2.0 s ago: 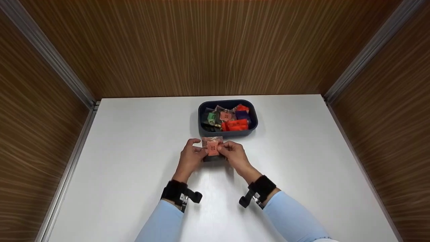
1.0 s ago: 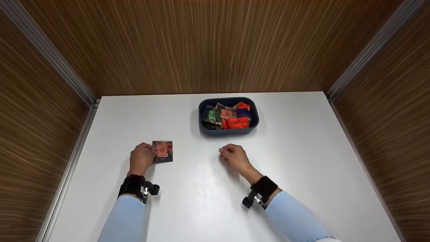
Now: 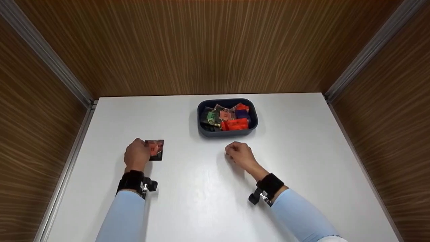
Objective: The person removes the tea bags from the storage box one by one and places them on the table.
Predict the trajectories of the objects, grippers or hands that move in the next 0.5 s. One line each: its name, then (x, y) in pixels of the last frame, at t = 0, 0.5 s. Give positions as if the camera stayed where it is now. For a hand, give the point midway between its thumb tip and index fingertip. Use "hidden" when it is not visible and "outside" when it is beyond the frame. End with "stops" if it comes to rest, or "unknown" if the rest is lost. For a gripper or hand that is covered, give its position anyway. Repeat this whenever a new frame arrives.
left hand: (151, 144) (198, 126)
right hand: (231, 148) (248, 116)

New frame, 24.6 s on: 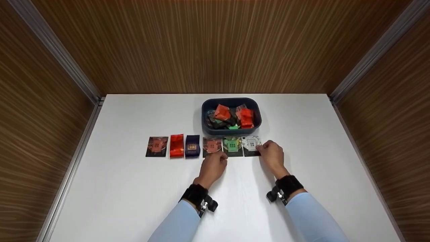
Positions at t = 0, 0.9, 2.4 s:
left hand: (230, 158) (224, 143) (229, 128)
right hand: (263, 147) (272, 136) (249, 118)

